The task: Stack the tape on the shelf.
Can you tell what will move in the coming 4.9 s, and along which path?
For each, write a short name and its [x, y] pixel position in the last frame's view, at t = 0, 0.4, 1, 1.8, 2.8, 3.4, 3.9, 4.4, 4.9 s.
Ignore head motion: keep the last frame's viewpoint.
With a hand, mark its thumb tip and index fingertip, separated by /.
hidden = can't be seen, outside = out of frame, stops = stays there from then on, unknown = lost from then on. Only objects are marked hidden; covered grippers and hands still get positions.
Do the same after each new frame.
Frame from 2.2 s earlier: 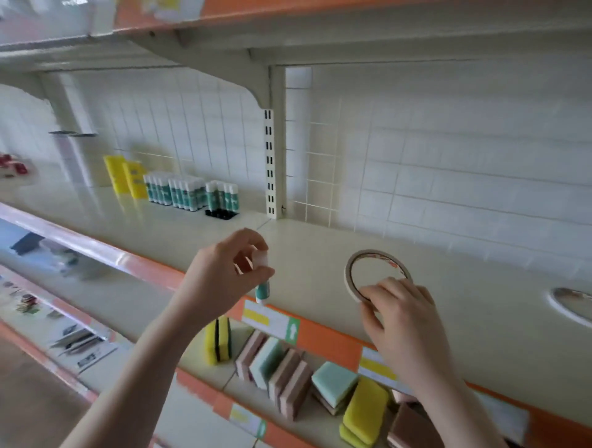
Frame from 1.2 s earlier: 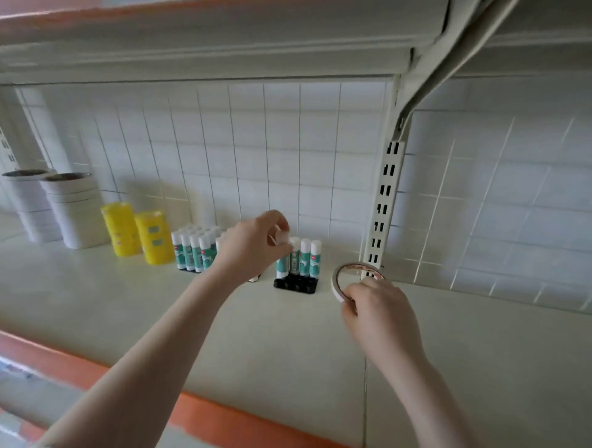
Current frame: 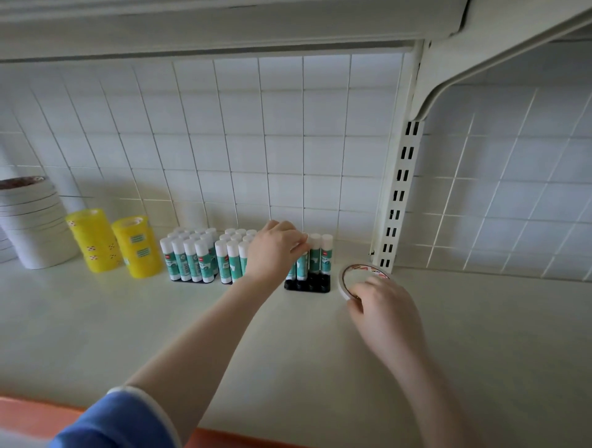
thin white tape roll: [364, 284] [374, 284] [324, 252] [60, 214] [23, 179] [24, 181] stops
left hand: [306, 241]/[300, 245] [304, 248]/[299, 251] [208, 267]/[202, 259] outside outside outside outside outside outside
right hand: [358, 312]/[360, 310] [368, 319]/[372, 319] [325, 283]/[326, 284] [38, 235]/[40, 244] outside/[9, 182] outside/[6, 184] outside/[8, 188] outside [13, 231]/[38, 227]

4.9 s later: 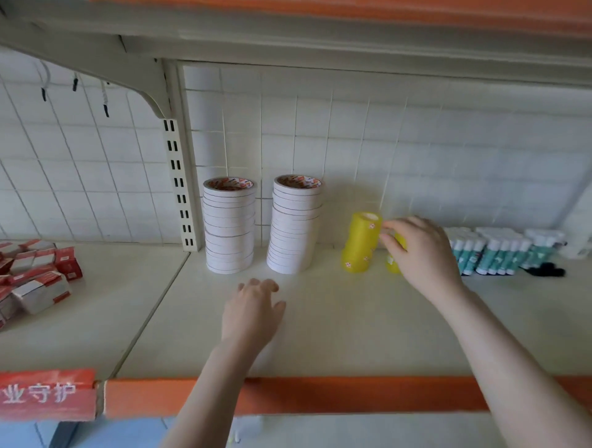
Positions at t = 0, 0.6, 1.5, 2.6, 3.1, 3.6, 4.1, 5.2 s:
left hand: [281, 293]/[276, 278] [562, 326]/[538, 299] outside outside outside outside outside outside
right hand: [384, 234]/[385, 230] outside outside outside outside outside outside outside

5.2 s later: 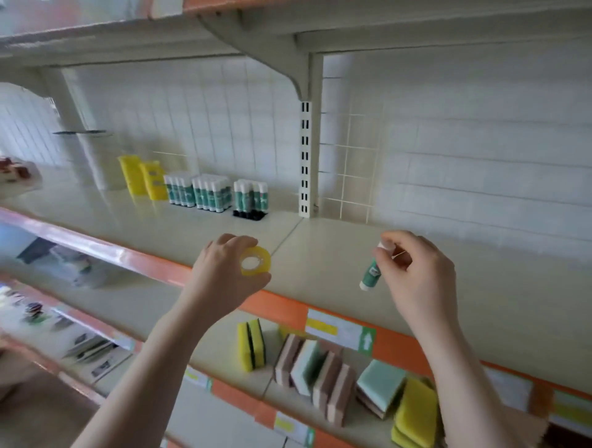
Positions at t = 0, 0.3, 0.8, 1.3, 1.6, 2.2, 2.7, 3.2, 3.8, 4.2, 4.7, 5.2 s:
small yellow tape roll: [254, 261] [212, 242] [202, 219] [195, 217] [194, 220] [190, 220] [149, 201] [100, 168] [136, 154] stops
green and white glue stick: [375, 268] [291, 226] [253, 195] stops
left hand: [268, 275]/[256, 238] [223, 250]/[212, 223] [209, 222]/[201, 204] [200, 219]/[194, 200] [199, 221]/[194, 203] [195, 220]/[190, 203] [154, 203]/[149, 185] [101, 171]/[101, 154] [134, 158]/[139, 142] [131, 160]/[140, 147] stops
right hand: [379, 253]/[381, 247] [288, 212]/[288, 206] [251, 179]/[251, 176] [253, 190]/[253, 185] [253, 186]/[253, 187] [251, 187]/[253, 185] [206, 198]/[209, 193] [137, 192]/[143, 192] [137, 208]/[136, 209] [142, 209]/[138, 206] [143, 213]/[137, 206] [139, 208]/[137, 207]

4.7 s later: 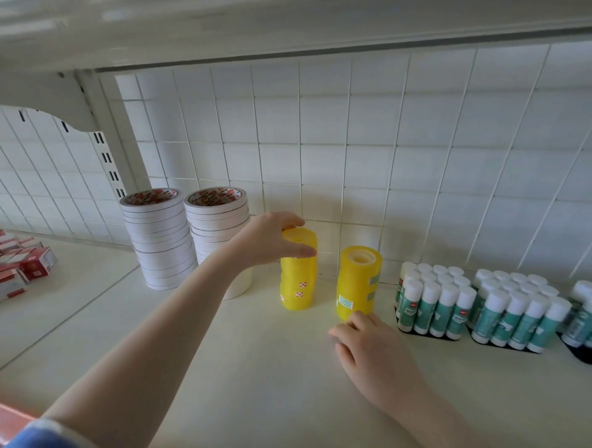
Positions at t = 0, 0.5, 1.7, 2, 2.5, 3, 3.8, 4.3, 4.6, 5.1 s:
left hand: [315, 251]/[307, 220] [316, 251]/[305, 220] [352, 365]/[326, 306] outside unknown
right hand: [341, 354]/[339, 347] [342, 350]/[340, 351] [569, 427]/[554, 404] outside unknown

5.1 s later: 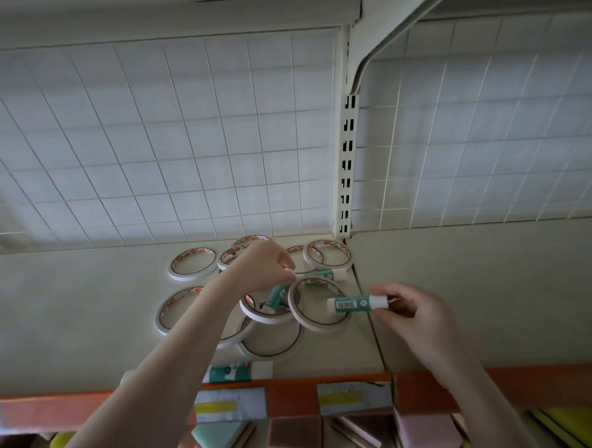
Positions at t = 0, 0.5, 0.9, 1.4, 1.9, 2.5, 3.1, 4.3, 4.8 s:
green and white glue stick: [358, 303] [356, 295] [223, 291] outside outside outside outside outside outside
green and white glue stick: [278, 294] [262, 287] [110, 298] outside outside outside outside outside outside
left hand: [296, 275]/[295, 266] [262, 272]/[260, 265] [120, 281]/[102, 271] outside outside outside outside outside outside
right hand: [372, 310]/[368, 291] [362, 287]/[362, 271] [233, 274]/[231, 258] outside outside outside outside outside outside

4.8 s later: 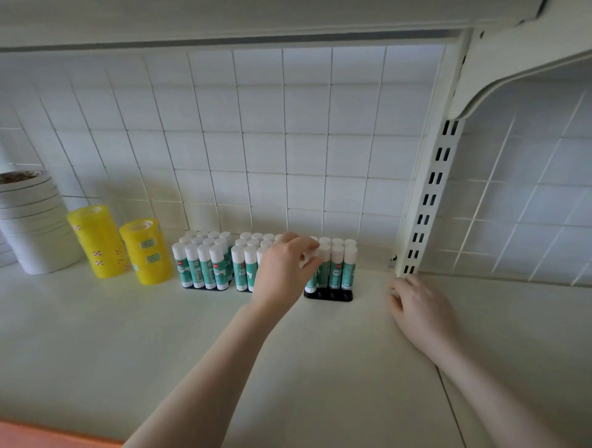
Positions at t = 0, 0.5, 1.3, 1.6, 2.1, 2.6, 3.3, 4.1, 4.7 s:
left hand: [315, 255]/[315, 248] [316, 254]/[313, 244] [313, 263]/[308, 262] [315, 257]/[308, 257] [344, 293]/[336, 274] outside outside outside outside
right hand: [395, 301]/[397, 301] [395, 304]/[395, 304] [396, 310]/[397, 307] [392, 291]/[393, 296] [511, 335]/[502, 326] outside unknown

